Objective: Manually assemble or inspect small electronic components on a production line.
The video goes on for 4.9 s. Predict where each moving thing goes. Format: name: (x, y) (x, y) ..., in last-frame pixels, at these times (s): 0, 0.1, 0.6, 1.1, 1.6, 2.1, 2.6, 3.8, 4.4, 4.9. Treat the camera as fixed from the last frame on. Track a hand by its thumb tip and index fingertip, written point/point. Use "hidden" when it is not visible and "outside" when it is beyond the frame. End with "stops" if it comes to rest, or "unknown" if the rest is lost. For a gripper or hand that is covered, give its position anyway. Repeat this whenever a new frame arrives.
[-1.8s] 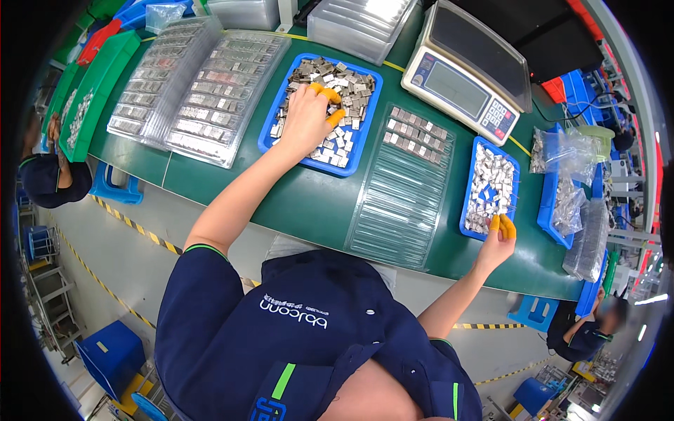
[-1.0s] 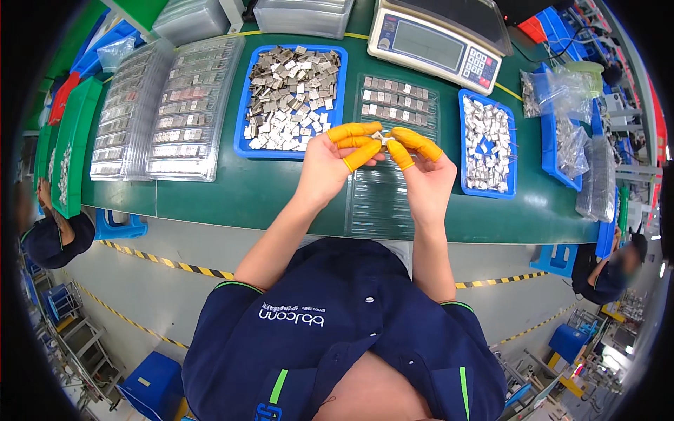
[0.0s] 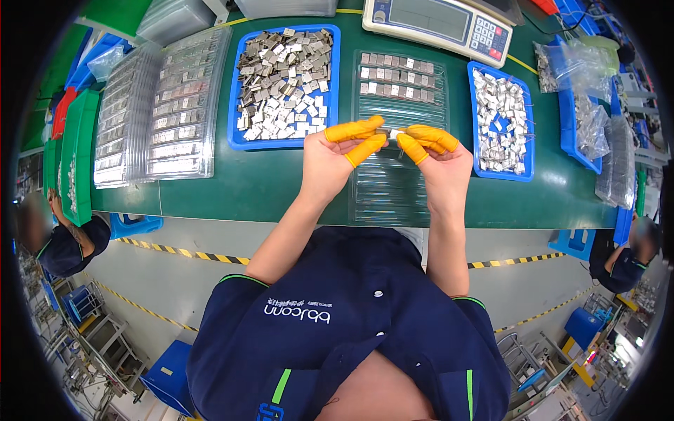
small metal shell: (382, 133) (387, 137) (383, 152) (371, 146) (358, 140) (364, 102) stops
white component with wire leads: (394, 134) (397, 137) (388, 157) hidden hidden hidden hidden hidden hidden hidden
left hand: (378, 144)/(375, 121) (379, 149)/(380, 127) (374, 157)/(379, 142) (359, 140)/(362, 136) (352, 130)/(360, 131) (362, 203)/(360, 180) (312, 147)/(309, 126) (284, 71)/(285, 59) (288, 66)/(287, 47) (294, 69)/(295, 56)
right hand: (405, 142)/(410, 128) (403, 148)/(407, 132) (387, 170)/(389, 147) (374, 144)/(372, 131) (376, 140)/(375, 125) (386, 116)/(382, 106) (462, 105)/(467, 89) (499, 142)/(506, 142) (509, 96)/(512, 94) (507, 98)/(515, 85)

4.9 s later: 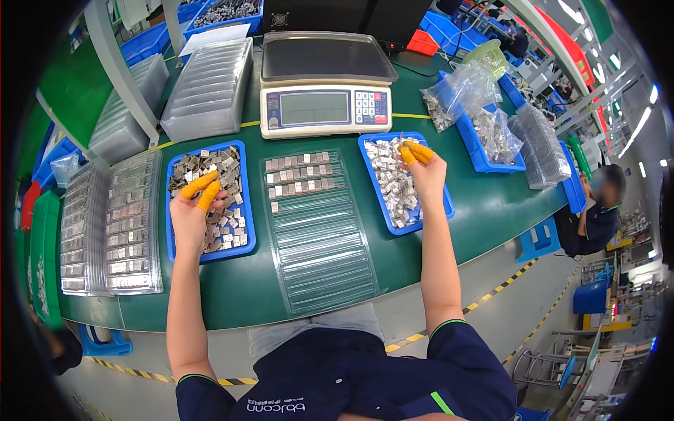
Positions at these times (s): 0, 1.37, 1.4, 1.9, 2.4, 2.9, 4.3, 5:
small metal shell: (218, 179) (271, 209) (271, 209) (272, 210) (274, 215) (287, 220) (282, 208) (282, 208)
white component with wire leads: (402, 145) (274, 206) (274, 206) (280, 207) (280, 211) hidden hidden hidden
left hand: (214, 188)/(213, 175) (267, 216)/(267, 200) (268, 217)/(267, 201) (266, 221)/(263, 206) (268, 226)/(265, 211) (277, 232)/(276, 218) (232, 210)/(227, 196) (222, 202)/(215, 196)
right hand: (405, 154)/(409, 139) (283, 213)/(282, 201) (282, 213)/(281, 201) (295, 209)/(290, 197) (294, 213)/(288, 201) (297, 223)/(290, 212) (414, 189)/(412, 175) (417, 190)/(418, 183)

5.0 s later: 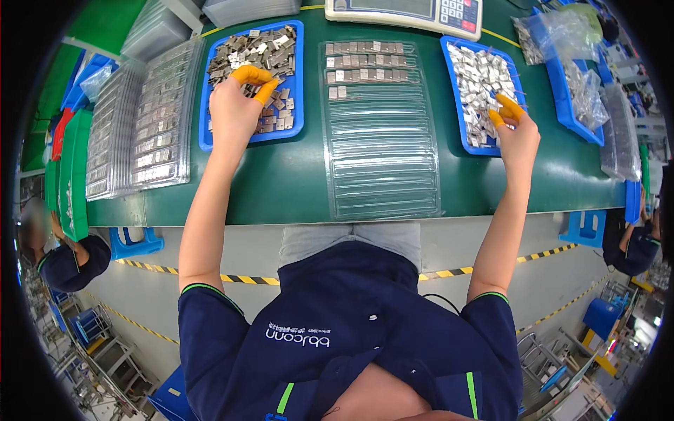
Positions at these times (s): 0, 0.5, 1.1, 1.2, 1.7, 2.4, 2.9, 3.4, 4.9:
small metal shell: hidden hidden (270, 69) (273, 72) (366, 118) (375, 131) (375, 137) (363, 129) (353, 92)
white component with wire leads: hidden hidden (487, 108) (481, 114) (381, 124) (389, 136) (387, 150) hidden hidden
left hand: (273, 82)/(265, 76) (285, 79)/(282, 65) (266, 80)/(260, 72) (271, 84)/(264, 72) (353, 132)/(354, 108) (370, 145)/(365, 124) (364, 149)/(360, 130) (349, 141)/(353, 123) (277, 92)/(276, 79)
right hand: (500, 117)/(501, 111) (507, 118)/(511, 108) (494, 123)/(496, 108) (490, 121)/(493, 105) (397, 139)/(399, 115) (398, 150)/(406, 127) (384, 160)/(388, 132) (371, 138)/(375, 124) (494, 135)/(498, 120)

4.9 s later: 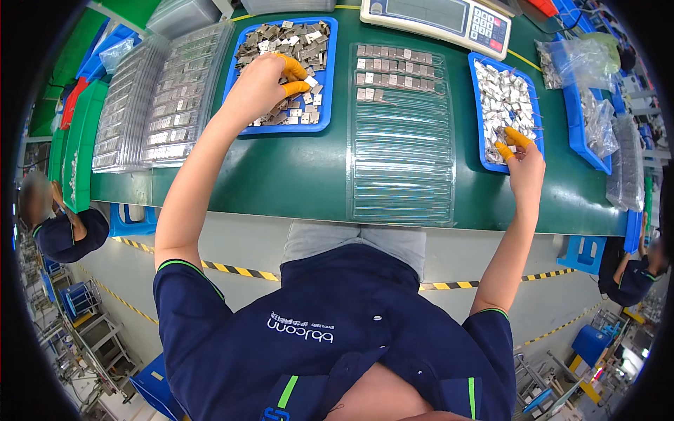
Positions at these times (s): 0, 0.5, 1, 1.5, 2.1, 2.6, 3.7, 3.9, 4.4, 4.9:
small metal shell: (311, 81) (311, 77) (353, 120) (396, 144) (397, 149) (396, 182) (390, 121) hidden hidden hidden
white component with wire leads: hidden hidden (532, 124) (404, 145) (408, 147) (403, 188) hidden hidden hidden hidden
left hand: (300, 86)/(300, 73) (304, 85)/(304, 74) (347, 134)/(343, 110) (386, 159)/(384, 137) (390, 163)/(386, 143) (381, 186)/(382, 167) (375, 126)/(378, 104) (352, 105)/(354, 77) (372, 118)/(376, 94) (373, 119)/(375, 96)
right hand: (507, 151)/(512, 137) (520, 146)/(529, 129) (528, 130)/(534, 123) (415, 147)/(416, 118) (410, 157)/(419, 137) (403, 190)/(394, 164) (404, 136)/(400, 114) (412, 104)/(409, 86) (405, 112)/(401, 101) (403, 108)/(399, 96)

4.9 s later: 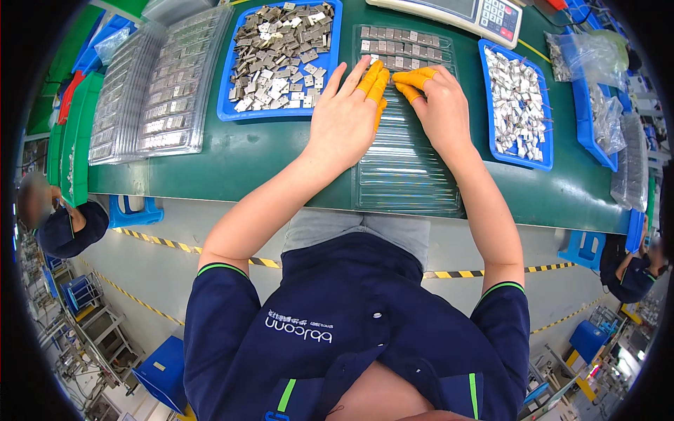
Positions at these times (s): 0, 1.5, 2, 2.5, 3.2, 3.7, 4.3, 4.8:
small metal shell: hidden hidden hidden hidden (312, 52) (365, 99) (400, 142) (406, 154)
white component with wire leads: hidden hidden hidden (533, 106) (551, 112) (524, 103) (413, 145) (419, 161)
left hand: (379, 103)/(382, 80) (304, 70)/(301, 58) (307, 68)/(302, 61) (304, 72)/(303, 62) (303, 61)/(306, 48) (366, 114)/(360, 93) (392, 158)/(392, 137) (396, 167)/(398, 146)
right hand: (411, 93)/(407, 81) (522, 122)/(526, 113) (532, 113)/(538, 105) (533, 116)/(539, 108) (550, 124)/(558, 117) (527, 117)/(534, 100) (426, 159)/(426, 138) (422, 178)/(425, 155)

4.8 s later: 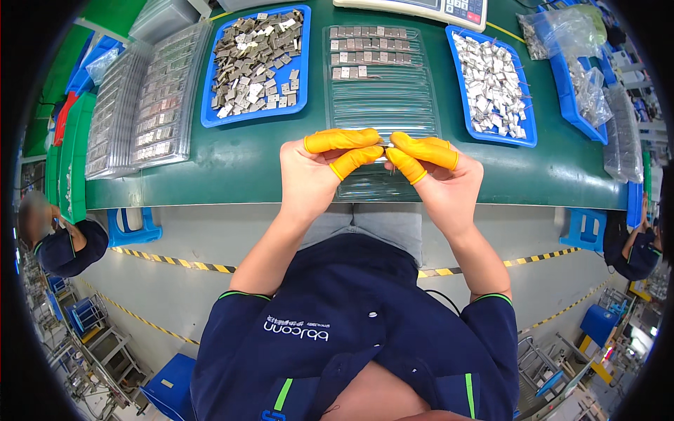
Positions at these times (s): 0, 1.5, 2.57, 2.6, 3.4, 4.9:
small metal shell: (382, 144) (369, 73) stops
small metal shell: hidden hidden hidden hidden (373, 120) (380, 73)
left hand: (370, 154)/(369, 133) (259, 87)/(256, 68) (296, 75)/(290, 63) (297, 73)/(292, 61) (361, 131)/(365, 109) (304, 97)/(301, 77)
right hand: (396, 161)/(396, 139) (459, 78)/(462, 63) (501, 111)/(505, 100) (505, 110)/(509, 98) (403, 127)/(402, 108) (393, 75)/(396, 65)

